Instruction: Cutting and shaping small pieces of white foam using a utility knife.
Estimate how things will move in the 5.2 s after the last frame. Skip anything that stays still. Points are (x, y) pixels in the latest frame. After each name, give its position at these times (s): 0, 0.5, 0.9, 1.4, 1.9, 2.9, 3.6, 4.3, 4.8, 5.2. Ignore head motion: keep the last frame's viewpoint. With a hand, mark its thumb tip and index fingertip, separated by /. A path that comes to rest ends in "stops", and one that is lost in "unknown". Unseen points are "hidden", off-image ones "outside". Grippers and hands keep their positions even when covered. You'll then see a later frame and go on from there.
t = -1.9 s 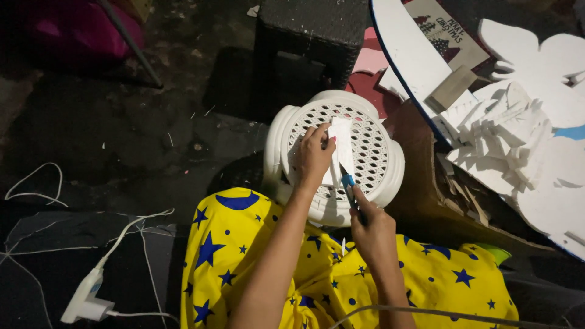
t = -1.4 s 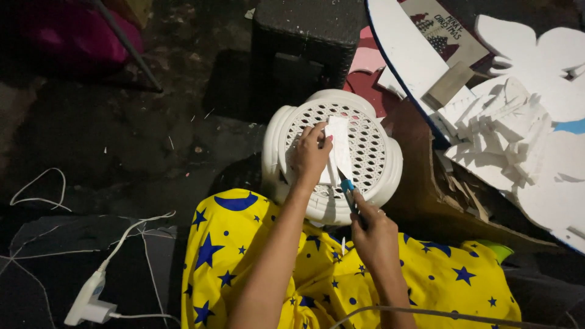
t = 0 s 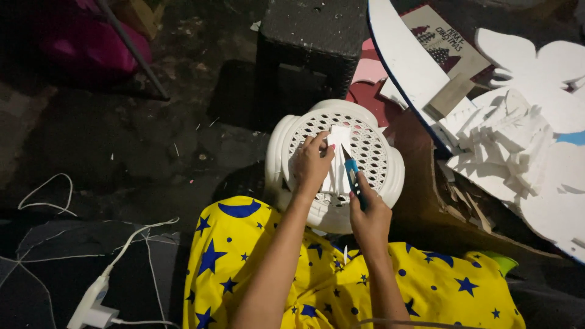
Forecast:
blue utility knife: (352, 171) (348, 168) (350, 159) (348, 163) (346, 158) (348, 155) (345, 155) (349, 147) (343, 154) (347, 154)
right hand: (351, 196)/(360, 172) (347, 189)/(355, 168) (351, 181)/(358, 159) (348, 186)/(355, 163) (345, 180)/(353, 157) (346, 175)/(354, 155) (344, 177)/(351, 154) (349, 170)/(357, 148) (344, 174)/(348, 152) (347, 175)/(354, 152)

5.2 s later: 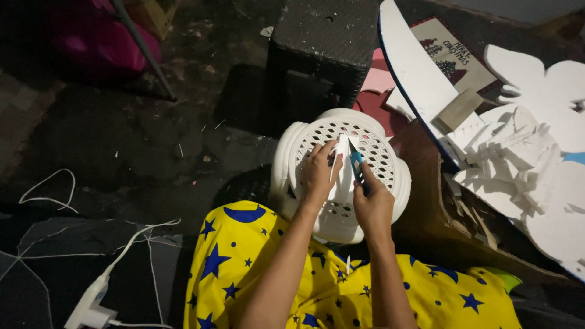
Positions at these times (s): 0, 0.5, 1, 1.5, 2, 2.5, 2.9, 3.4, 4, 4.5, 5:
blue utility knife: (356, 164) (352, 163) (353, 160) (350, 160) (351, 160) (348, 159) (346, 161) (374, 149) (380, 165) (383, 167) (403, 168)
tapered white foam piece: (346, 175) (343, 175) (345, 174) (344, 175) (344, 174) (353, 169) (354, 168) (350, 175) (349, 173) (350, 169) (360, 173)
thin white foam sliver: (333, 167) (332, 167) (332, 167) (333, 167) (333, 167) (333, 167) (333, 166) (333, 166) (327, 160) (328, 149) (330, 138)
left hand: (341, 155)/(337, 143) (340, 156)/(337, 143) (341, 157)/(337, 145) (340, 157)/(338, 144) (340, 157)/(338, 145) (339, 157)/(339, 145) (340, 157)/(339, 144) (339, 156)/(336, 144) (341, 156)/(331, 149) (344, 141)/(340, 143) (332, 140)/(337, 124)
right hand: (356, 185)/(364, 162) (352, 182)/(359, 161) (351, 188)/(355, 163) (349, 190)/(349, 164) (350, 192)/(350, 165) (342, 197)/(346, 162) (342, 198)/(343, 166) (367, 186)/(373, 152) (363, 197)/(363, 188) (356, 196)/(365, 187) (381, 197)/(384, 187)

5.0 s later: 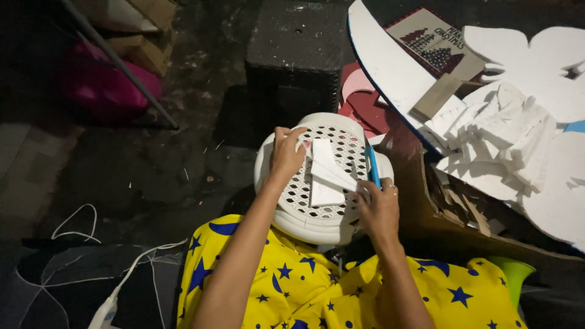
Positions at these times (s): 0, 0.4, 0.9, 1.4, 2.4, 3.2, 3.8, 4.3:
blue utility knife: (373, 164) (384, 158) (373, 159) (388, 161) (348, 188) (342, 189) (356, 191) (340, 189)
tapered white foam piece: (333, 175) (345, 177) (331, 159) (361, 169) (309, 162) stops
thin white foam sliver: (301, 145) (326, 164) (305, 160) (295, 165) hidden hidden hidden hidden
left hand: (303, 147)/(306, 131) (326, 171)/(329, 166) (320, 167)/(316, 163) (306, 168)/(304, 164) (324, 168)/(316, 172) stops
right hand: (355, 196)/(357, 186) (362, 190)/(366, 177) (358, 189)/(354, 176) (366, 187)/(378, 172) (353, 205)/(358, 187) (349, 205)/(352, 188) (361, 214)/(367, 192) (343, 218)/(344, 191)

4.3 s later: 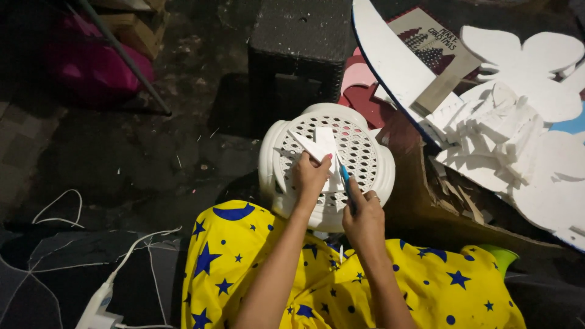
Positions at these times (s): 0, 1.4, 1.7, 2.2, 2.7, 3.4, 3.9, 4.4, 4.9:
right hand: (348, 205)/(349, 179) (356, 217)/(355, 188) (355, 198)/(358, 177) (359, 196)/(362, 179) (360, 196)/(361, 178) (362, 197)/(369, 177) (355, 192)/(359, 171) (349, 187)/(352, 170) (351, 197)/(354, 180)

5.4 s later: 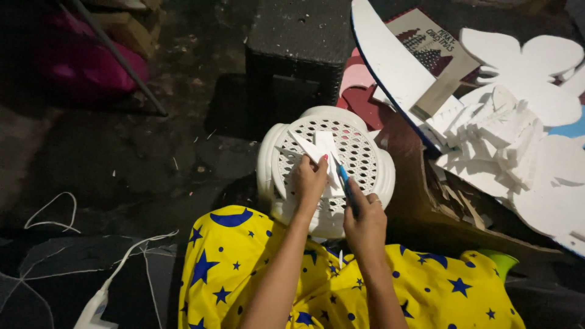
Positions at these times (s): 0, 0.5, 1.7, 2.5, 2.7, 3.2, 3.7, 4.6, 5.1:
blue utility knife: (345, 177) (335, 173) (366, 169) (353, 179) (347, 182) (354, 186) (350, 184) (347, 193) (339, 184)
tapered white foam piece: (314, 152) (314, 153) (317, 153) (321, 168) (320, 168) (329, 172) (333, 175) stops
left hand: (328, 159)/(321, 166) (328, 159)/(320, 166) (328, 158)/(321, 165) (307, 164)/(300, 157) (307, 167)/(307, 151) (305, 160)/(317, 152) (327, 171)/(330, 164) stops
right hand: (348, 209)/(349, 181) (337, 203)/(337, 179) (369, 201)/(371, 174) (352, 199)/(364, 177) (347, 202)/(356, 180) (356, 209)/(365, 186) (353, 207)/(360, 185) (352, 219)/(359, 198) (345, 221)/(342, 190)

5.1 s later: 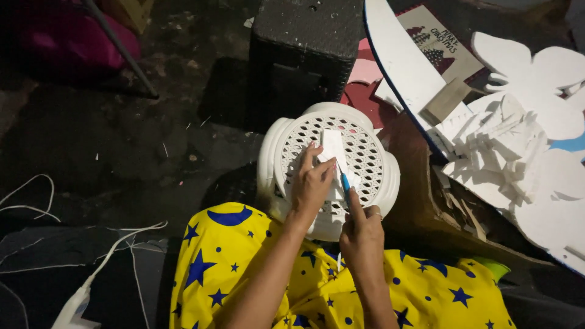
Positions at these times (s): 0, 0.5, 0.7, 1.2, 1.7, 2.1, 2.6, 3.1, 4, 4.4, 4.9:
blue utility knife: (346, 184) (344, 184) (344, 184) (343, 182) (343, 187) (369, 192) (349, 192) (366, 187) (351, 185) (349, 185) (356, 186)
tapered white foam piece: (341, 170) (345, 173) (346, 174) (348, 176) (349, 179) (346, 182) (338, 177) (345, 182) (340, 179) (338, 179) (344, 179)
right hand: (349, 223)/(349, 190) (350, 229)/(346, 190) (349, 227)/(347, 191) (346, 223)/(345, 188) (347, 233)/(345, 193) (369, 233)/(375, 198) (354, 218)/(358, 197) (367, 217)/(376, 191) (356, 210)/(361, 185) (357, 211)/(359, 187) (363, 221)/(364, 192)

